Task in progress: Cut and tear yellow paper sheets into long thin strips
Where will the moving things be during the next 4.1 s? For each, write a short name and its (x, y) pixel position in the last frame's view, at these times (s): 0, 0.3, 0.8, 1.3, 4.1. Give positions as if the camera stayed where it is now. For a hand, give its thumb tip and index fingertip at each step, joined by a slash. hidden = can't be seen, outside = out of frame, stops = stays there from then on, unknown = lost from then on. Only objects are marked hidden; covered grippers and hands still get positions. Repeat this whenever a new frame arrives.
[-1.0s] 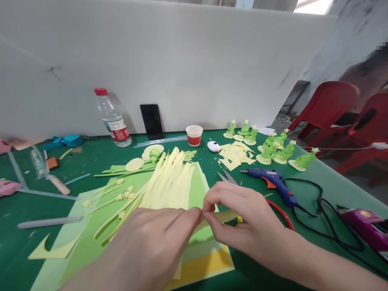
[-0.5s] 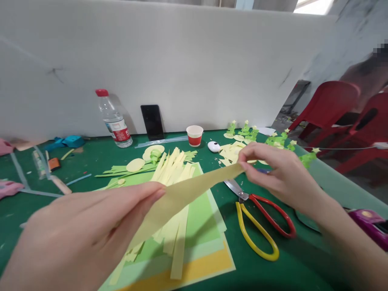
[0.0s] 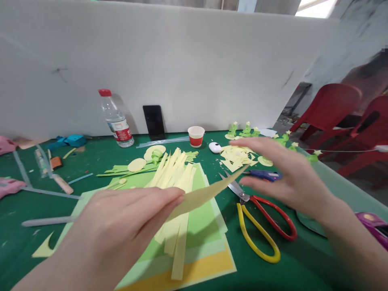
pale yellow paper sheet: (195, 199) (205, 202) (211, 207) (246, 215) (200, 189)
left hand: (177, 204)/(179, 203) (187, 204)/(195, 196) (184, 193)/(185, 205) (175, 169)/(178, 170) (204, 190)/(194, 170)
right hand: (240, 170)/(233, 150) (226, 200)/(222, 214) (230, 205)/(235, 225) (245, 194)/(250, 210) (253, 260)/(239, 244)

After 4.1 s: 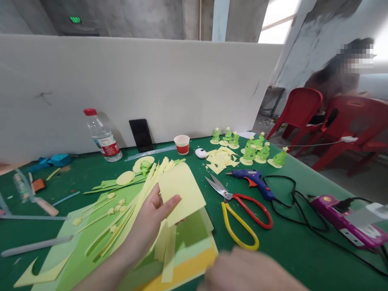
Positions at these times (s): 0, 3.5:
pale yellow paper sheet: (181, 192) (172, 168)
scissors with red and yellow handles: (233, 205) (224, 214)
left hand: (182, 193)/(176, 177) (181, 176)/(179, 163)
right hand: (228, 249)/(217, 238) (213, 221)/(198, 231)

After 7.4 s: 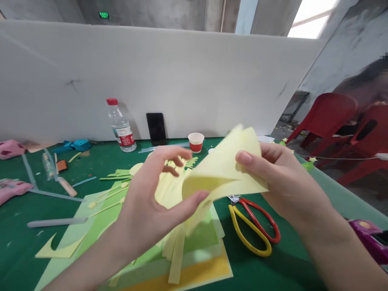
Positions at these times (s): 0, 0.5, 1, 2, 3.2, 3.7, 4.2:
pale yellow paper sheet: (223, 170) (181, 170) (191, 163) (178, 162) (167, 162) (162, 162) (183, 191)
pale yellow paper piece: hidden hidden hidden hidden (218, 161) (207, 205) (207, 215)
left hand: (198, 183)/(190, 162) (171, 153)/(169, 169) (188, 159)/(188, 167) (166, 144)/(175, 149) (156, 143)/(159, 156) (158, 143)/(158, 152) (181, 175)/(177, 183)
right hand: (229, 154)/(230, 167) (229, 157)/(232, 158) (240, 136)/(244, 145) (206, 160)/(202, 155) (222, 145)/(219, 147) (209, 201)/(218, 208) (209, 161)/(211, 171)

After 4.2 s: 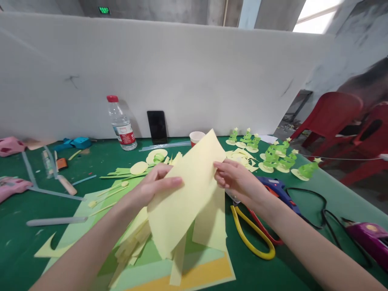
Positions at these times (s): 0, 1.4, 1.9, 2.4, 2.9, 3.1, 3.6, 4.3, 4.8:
pale yellow paper sheet: (185, 192) (198, 225) (205, 227) (211, 213) (204, 212) (196, 230) (195, 235) (192, 220) (184, 237)
left hand: (183, 176)/(179, 183) (229, 207)/(244, 206) (222, 203)/(226, 197) (241, 215)/(243, 213) (224, 205)/(225, 211) (219, 203)/(222, 215) (224, 205)/(214, 217) (212, 185)/(209, 203) (215, 208)/(197, 219)
right hand: (212, 161)/(214, 171) (224, 190)/(225, 196) (225, 188)/(222, 192) (229, 177)/(226, 180) (222, 199)/(228, 210) (219, 200)/(224, 213) (223, 201)/(224, 214) (221, 183)/(227, 194) (217, 198)/(227, 205)

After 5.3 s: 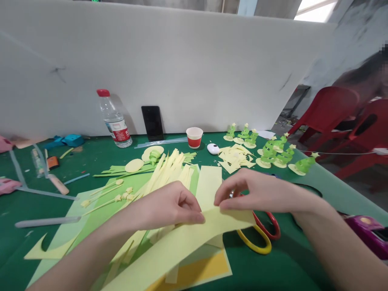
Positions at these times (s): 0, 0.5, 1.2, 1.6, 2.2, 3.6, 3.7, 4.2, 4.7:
pale yellow paper sheet: (182, 241) (178, 246) (188, 256) (199, 236) (244, 226) (231, 211) (218, 216) (202, 217) (227, 208)
left hand: (207, 222)/(194, 231) (198, 227)/(179, 235) (222, 244)/(186, 240) (193, 240)/(153, 254) (166, 206)/(160, 229) (175, 184)/(177, 188) (191, 197)/(194, 196) (190, 208)/(195, 217) (182, 181)/(185, 180)
right hand: (220, 207)/(218, 215) (243, 202)/(252, 217) (224, 226)/(247, 240) (236, 214)/(239, 223) (233, 210)/(253, 223) (235, 204)/(246, 226) (228, 207)/(236, 230) (215, 210)/(228, 238) (233, 199)/(239, 218)

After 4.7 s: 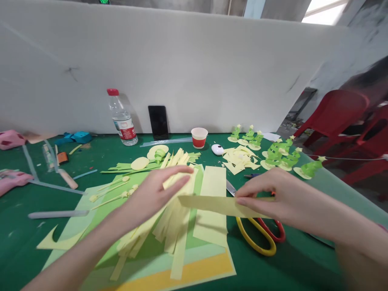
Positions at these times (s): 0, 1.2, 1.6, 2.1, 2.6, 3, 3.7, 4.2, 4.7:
pale yellow paper sheet: (233, 207) (177, 186) (197, 215) (200, 221) (186, 195) (183, 202) (204, 214) (205, 214) (245, 193)
left hand: (190, 179)/(192, 178) (171, 186)/(167, 200) (190, 207)/(184, 232) (191, 213)/(179, 241) (164, 189)/(148, 211) (180, 198)/(177, 215) (193, 216)/(200, 197) (196, 210)/(197, 222) (169, 176)/(169, 183)
right hand: (239, 198)/(246, 218) (260, 166)/(262, 172) (201, 202)/(199, 210) (213, 211)/(215, 218) (251, 179)/(259, 187) (229, 181)/(219, 161) (214, 209)/(227, 229) (212, 213)/(229, 234) (242, 186)/(250, 204)

